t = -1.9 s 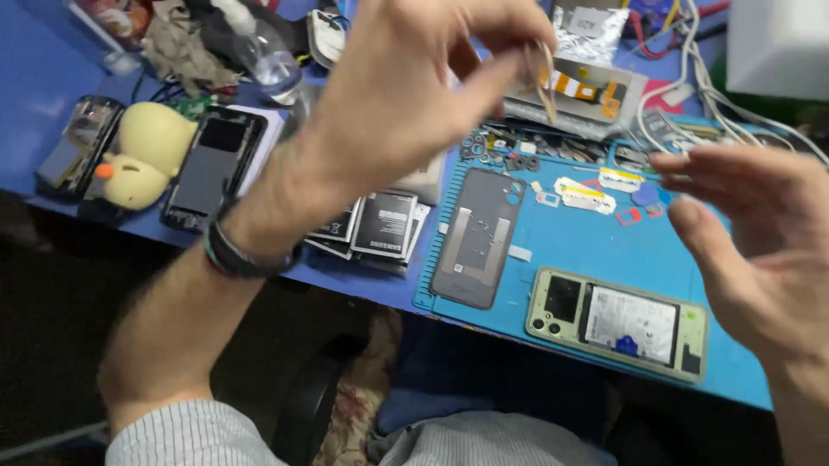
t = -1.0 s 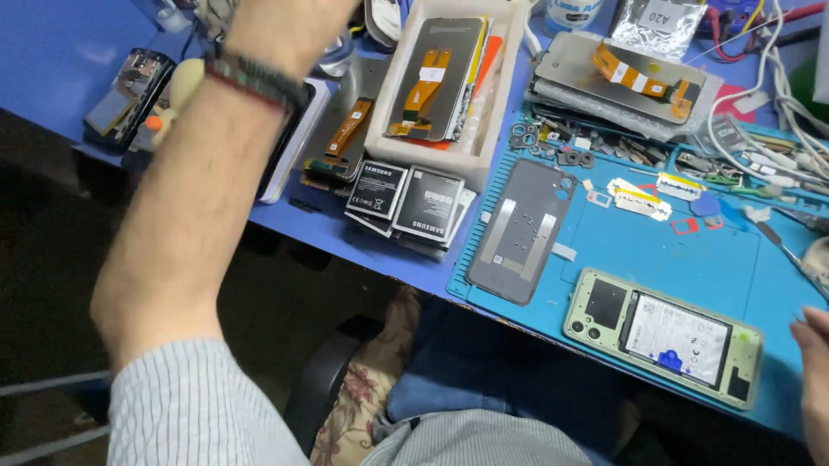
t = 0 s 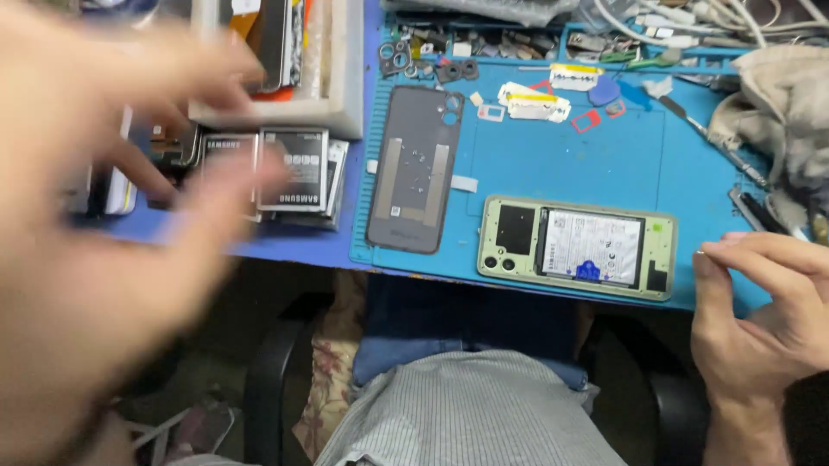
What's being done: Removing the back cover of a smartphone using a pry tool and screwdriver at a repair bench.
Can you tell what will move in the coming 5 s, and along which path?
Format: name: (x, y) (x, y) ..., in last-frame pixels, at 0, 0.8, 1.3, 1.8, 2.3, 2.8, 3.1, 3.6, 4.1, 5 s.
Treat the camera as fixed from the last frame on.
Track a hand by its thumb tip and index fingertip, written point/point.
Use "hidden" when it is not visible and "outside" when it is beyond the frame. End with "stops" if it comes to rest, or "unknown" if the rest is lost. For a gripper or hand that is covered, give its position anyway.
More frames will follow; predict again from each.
metal SIM ejector pin: (701, 252) hidden hidden hidden hidden (568, 270) (571, 247) (590, 243) (592, 251) (582, 254)
left hand: (348, 290)/(324, 221) (493, 313)/(500, 325) (480, 330)/(497, 336) (494, 275)/(511, 294) (550, 261)/(564, 263) (545, 258)/(554, 264) (564, 234)/(569, 238) (573, 243)/(579, 241) (574, 255)/(571, 254) (569, 235)/(567, 236)
right hand: (709, 243)/(715, 250) (511, 328)/(517, 316) (532, 344)/(538, 332) (545, 298)/(547, 270) (573, 268)/(599, 249) (564, 284)/(602, 260) (571, 257)/(597, 235) (577, 257)/(625, 241) (615, 233)/(654, 225) (582, 259)/(607, 261)

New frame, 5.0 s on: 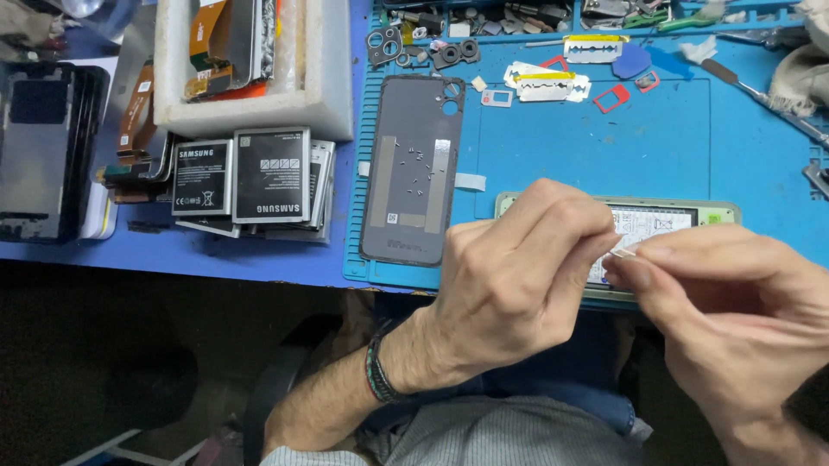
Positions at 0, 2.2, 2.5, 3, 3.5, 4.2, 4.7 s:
green smartphone without back cover: (622, 239) (649, 239) (607, 235) (616, 230) (620, 229) (637, 217) (653, 231)
metal SIM ejector pin: (622, 252) hidden hidden (575, 229) (593, 225) (554, 223) hidden
left hand: (604, 226)/(601, 229) (564, 245)/(551, 231) (548, 253)/(535, 241) (539, 251)/(533, 236) (539, 250)/(526, 231) (534, 242)/(524, 227) (540, 257)/(522, 241)

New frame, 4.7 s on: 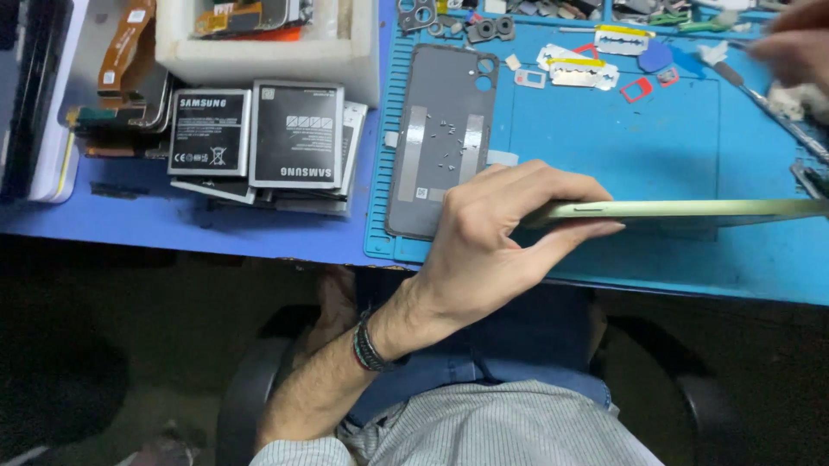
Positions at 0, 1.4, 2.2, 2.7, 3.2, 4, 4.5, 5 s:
green smartphone without back cover: (686, 211) (810, 197) (750, 191) (666, 208) (659, 207) (640, 206) (667, 207) (651, 228)
silver SIM card tray: (589, 207) hidden hidden hidden (598, 158) (434, 178) (437, 172) (441, 166)
left hand: (615, 223)/(603, 206) (644, 146)/(623, 184) (629, 139)/(611, 147) (623, 158)/(589, 144) (623, 130)/(585, 111) (449, 141)/(420, 143) (494, 181)/(461, 162) (589, 305)/(537, 129)
right hand: (743, 44)/(748, 30) (700, 220)/(742, 197) (694, 222)/(736, 177) (674, 220)/(694, 193) (680, 219)/(686, 191) (685, 223)/(666, 220) (733, 191)/(730, 157) (711, 187)/(710, 171)

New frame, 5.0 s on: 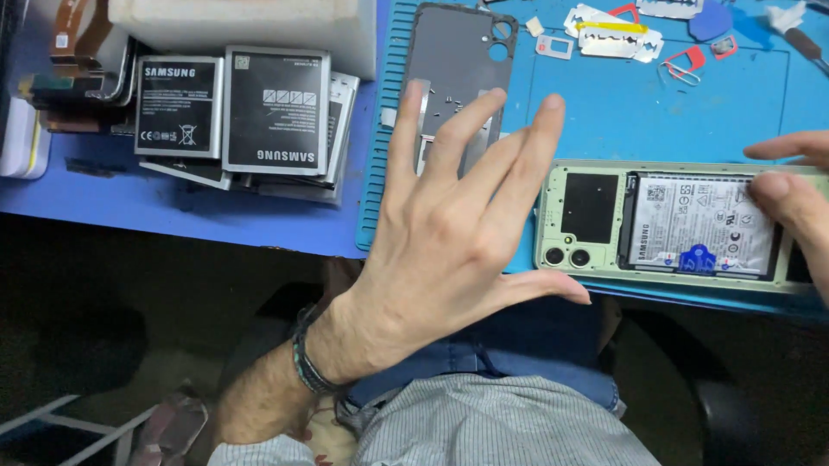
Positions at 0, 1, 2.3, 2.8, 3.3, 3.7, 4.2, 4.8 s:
green smartphone without back cover: (680, 224) (672, 208) stops
thin black pry tool: hidden hidden hidden hidden (809, 135) (756, 121) (770, 121) (763, 113)
left hand: (599, 307)/(551, 102) (576, 272)/(601, 123) (561, 265)/(598, 134) (567, 254)/(593, 109) (606, 280)/(607, 153) (618, 283)/(595, 156) (629, 271)/(594, 161) (623, 258)/(595, 156)
right hand: (755, 174)/(756, 154) outside outside unknown

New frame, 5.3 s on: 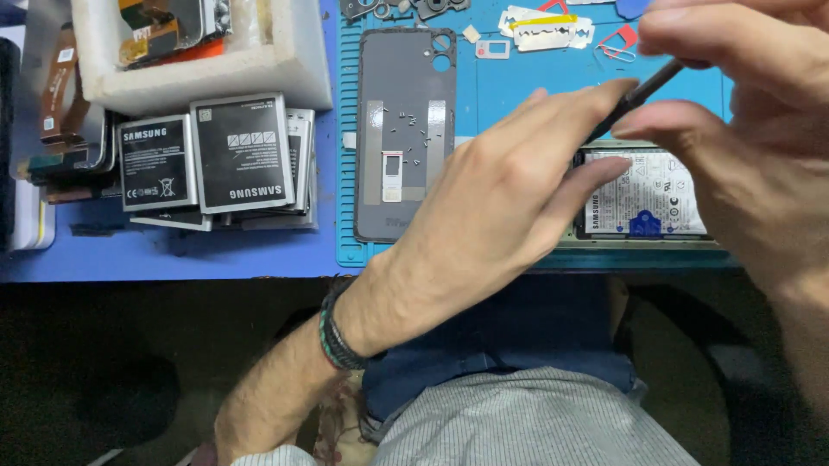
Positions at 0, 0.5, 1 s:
thin black pry tool: (641, 93) (626, 107) (645, 87)
left hand: (625, 167)/(634, 92) (664, 165)/(636, 83) (664, 161)/(643, 50)
right hand: (627, 113)/(668, 24) (666, 62)/(631, 19) (641, 73)/(644, 16)

